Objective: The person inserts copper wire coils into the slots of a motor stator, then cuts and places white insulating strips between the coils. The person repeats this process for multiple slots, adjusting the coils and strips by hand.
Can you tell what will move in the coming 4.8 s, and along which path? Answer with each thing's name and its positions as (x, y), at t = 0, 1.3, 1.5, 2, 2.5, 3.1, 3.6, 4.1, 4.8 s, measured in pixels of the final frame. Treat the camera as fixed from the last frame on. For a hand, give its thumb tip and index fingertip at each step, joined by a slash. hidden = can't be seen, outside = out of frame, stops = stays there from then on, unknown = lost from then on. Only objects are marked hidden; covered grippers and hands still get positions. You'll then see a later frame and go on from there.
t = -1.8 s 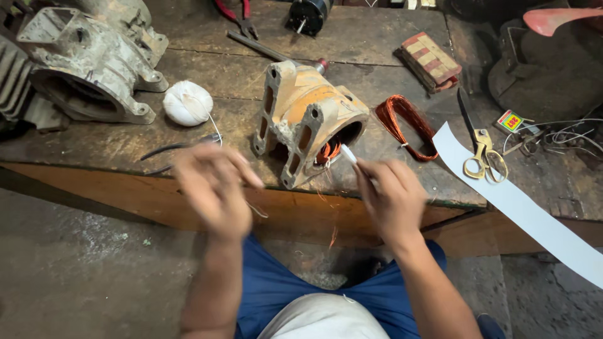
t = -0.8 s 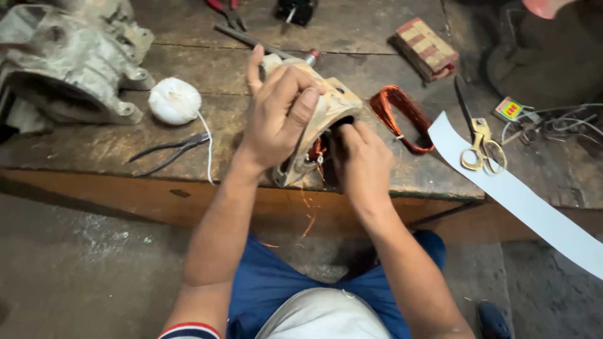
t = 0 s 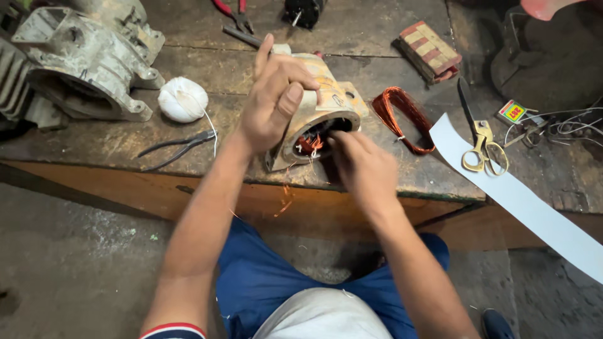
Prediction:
orange-grey metal motor stator housing: (313, 111) (315, 102) (314, 107) (322, 127) (318, 123) (307, 106) (309, 104) stops
left hand: (304, 89)/(312, 85) (311, 158)/(316, 142) (293, 126)/(293, 77) (356, 115)/(313, 63) (264, 93)/(276, 77) (303, 169)/(304, 150) (299, 163)/(298, 159) (306, 179)/(309, 164) (310, 161)/(296, 152)
right hand: (338, 147)/(338, 136) (325, 177)/(327, 144) (368, 175)/(367, 150) (418, 200)/(411, 182) (320, 180)/(346, 138) (330, 181)/(312, 155) (325, 156)/(321, 146) (343, 193)/(336, 177) (330, 157)/(361, 120)

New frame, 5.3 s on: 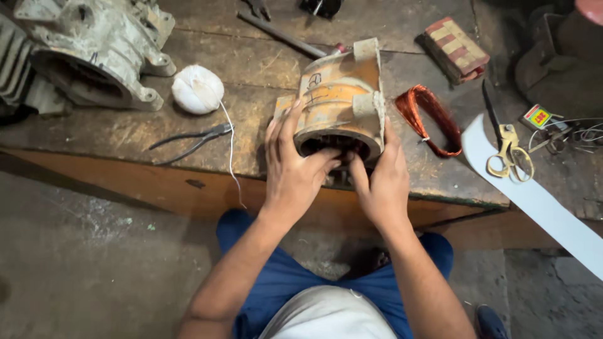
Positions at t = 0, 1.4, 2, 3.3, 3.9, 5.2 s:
orange-grey metal motor stator housing: (334, 104) (332, 106) (321, 105) (354, 105) stops
left hand: (335, 162)/(332, 150) (307, 149)/(307, 144) (378, 69)/(348, 60) (337, 148)/(316, 108) (333, 145)/(312, 112) (336, 148)/(309, 112)
right hand: (353, 158)/(389, 120) (342, 162)/(384, 129) (380, 224)/(394, 190) (355, 156)/(404, 114) (354, 157)/(403, 113) (360, 167)/(359, 149)

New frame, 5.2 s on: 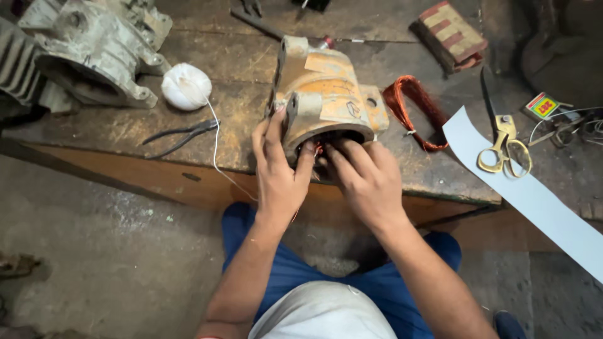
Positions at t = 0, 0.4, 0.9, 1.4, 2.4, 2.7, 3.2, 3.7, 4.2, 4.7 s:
orange-grey metal motor stator housing: (326, 100) (325, 98) (324, 105) (327, 111) (280, 98) (263, 134) (310, 101) (300, 110) stops
copper wire coil: (416, 113) (416, 113) (416, 113) (416, 113) (419, 110) (423, 108) (424, 99) (445, 106) outside (386, 225)
long white insulating paper sheet: (532, 200) (532, 200) (532, 200) (532, 200) (532, 200) (532, 200) (532, 200) (575, 272) (515, 230) (515, 230)
left hand: (312, 144)/(280, 108) (307, 145)/(271, 114) (285, 153)/(254, 103) (322, 108)/(322, 102) (269, 153)/(252, 135) (281, 200)/(218, 126) (319, 160)/(281, 95) (340, 195)/(349, 178) (387, 239)/(386, 215) (351, 215)/(369, 164)
right hand: (336, 163)/(334, 145) (333, 166)/(331, 156) (356, 186)/(358, 175) (362, 178)/(391, 148) (426, 146)/(433, 141) (430, 144)/(435, 137) (436, 136)/(432, 122) (486, 116)/(478, 101) outside (445, 254)/(431, 223)

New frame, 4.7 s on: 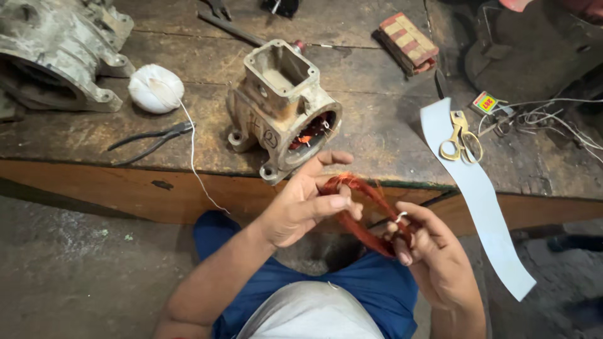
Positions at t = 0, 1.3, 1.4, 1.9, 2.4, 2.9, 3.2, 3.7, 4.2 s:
copper wire coil: (367, 213) (355, 245) (352, 249) (354, 246) (347, 268) (516, 214) (402, 245) (349, 225) (330, 197)
left hand: (342, 200)/(350, 157) (356, 230)/(350, 246) (354, 230)/(347, 245) (346, 225)/(341, 247) (359, 245)/(354, 222) (401, 332)/(408, 304) (374, 232)/(379, 206) (331, 214)/(344, 202) (322, 202)/(325, 194)
right hand: (419, 232)/(403, 208) (366, 238)/(371, 230) (371, 243)/(374, 233) (393, 243)/(396, 235) (393, 273)/(383, 247) (519, 281)/(510, 282) (453, 297)/(449, 292) (376, 250)/(372, 246) (333, 238)/(331, 164)

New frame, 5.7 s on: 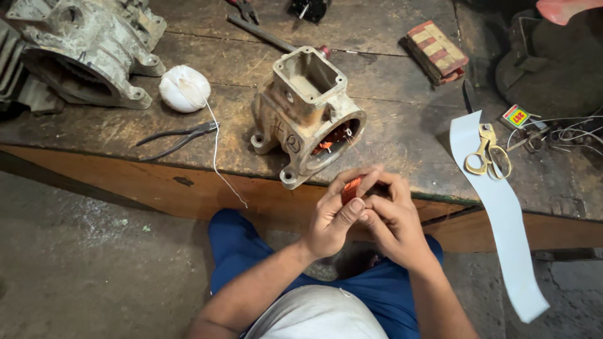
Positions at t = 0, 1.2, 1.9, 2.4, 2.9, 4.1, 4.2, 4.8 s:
copper wire coil: (354, 191) (359, 180) (358, 138) (378, 134) (385, 137) (356, 128) (357, 129) (344, 127)
left hand: (360, 204)/(376, 180) (332, 222)/(343, 194) (269, 88)/(283, 80) (287, 110)/(279, 74) (295, 105)/(309, 83) (299, 68)/(315, 41) (298, 65)/(314, 39) (291, 59)/(311, 52)
right hand: (358, 213)/(360, 207) (356, 196)/(365, 192) (351, 156)/(363, 149) (361, 144)/(358, 128) (354, 151)/(359, 141) (345, 135)/(351, 132) (346, 136)/(350, 130) (339, 141)/(344, 135)

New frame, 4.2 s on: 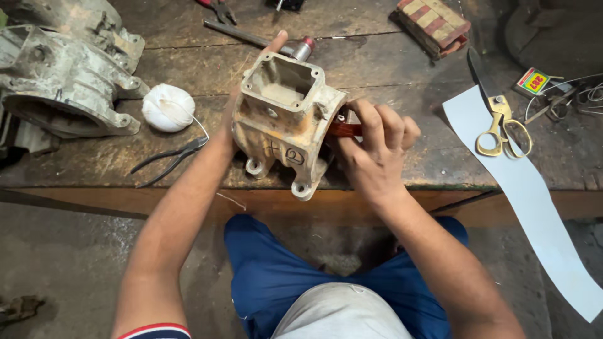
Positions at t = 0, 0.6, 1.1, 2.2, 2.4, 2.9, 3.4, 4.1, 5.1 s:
orange-grey metal motor stator housing: (285, 121) (282, 122) (282, 122) (271, 121) (275, 121) (274, 118) (269, 121) (279, 120) (285, 127)
copper wire coil: (346, 130) (333, 128) (333, 130) (333, 130) (334, 126) (326, 131) (330, 123) (333, 124) (330, 129)
left hand: (269, 69)/(285, 35) (264, 61)/(286, 48) (255, 87)/(266, 39) (230, 76)/(250, 67) (241, 76)/(255, 63) (235, 76)/(255, 69) (235, 82)/(257, 85) (247, 76)/(269, 80) (471, 191)/(487, 152)
right hand: (335, 139)/(338, 132) (329, 143)/(333, 137) (342, 145)/(347, 141) (338, 146)/(335, 137) (327, 140)/(334, 131) (347, 153)/(331, 136) (343, 147)/(332, 129) (353, 149)/(337, 131) (459, 168)/(479, 142)

